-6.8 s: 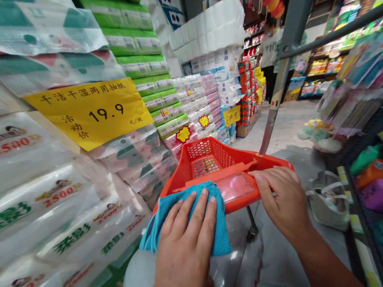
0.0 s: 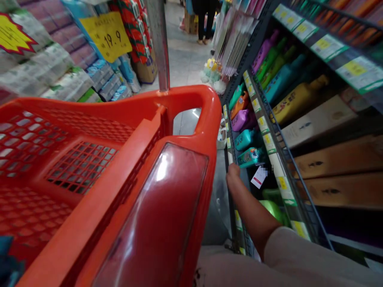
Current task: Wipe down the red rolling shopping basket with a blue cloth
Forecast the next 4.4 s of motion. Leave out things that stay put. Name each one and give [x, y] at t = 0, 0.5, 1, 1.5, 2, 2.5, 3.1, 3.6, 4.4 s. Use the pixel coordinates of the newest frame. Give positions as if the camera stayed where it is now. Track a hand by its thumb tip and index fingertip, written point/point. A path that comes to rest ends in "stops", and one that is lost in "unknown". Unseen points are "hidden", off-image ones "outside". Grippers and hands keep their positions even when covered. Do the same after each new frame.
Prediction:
red rolling shopping basket: hidden [6, 225] outside outside outside outside outside [27, 195] [39, 173]

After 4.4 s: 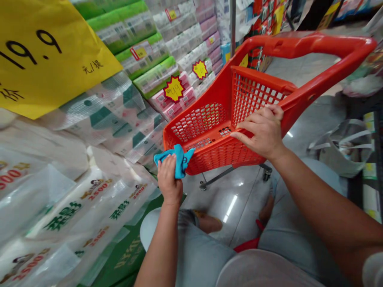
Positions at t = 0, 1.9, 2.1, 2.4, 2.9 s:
red rolling shopping basket: [227, 120] [255, 137] [253, 134] [237, 129] [231, 128]
blue cloth: [175, 160] [218, 191] [218, 182] [207, 175] [206, 159]
left hand: [179, 169]/[182, 156] [211, 208]/[222, 189] [209, 200]/[221, 183] [201, 187]/[213, 175] [198, 168]/[214, 161]

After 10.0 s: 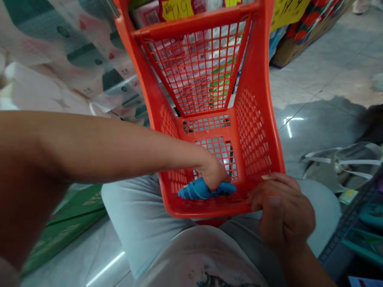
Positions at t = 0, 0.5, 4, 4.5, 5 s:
red rolling shopping basket: [208, 124] [206, 125] [223, 111] [220, 114] [219, 110]
blue cloth: [205, 189] [210, 203] [207, 153] [190, 138] [202, 149]
left hand: [215, 189]/[225, 191] [201, 209]/[229, 216] [201, 159]/[195, 137] [188, 148]/[178, 127] [200, 163]/[192, 138]
right hand: [270, 197]/[259, 216] [269, 192]/[258, 210] [241, 182]/[243, 183] stops

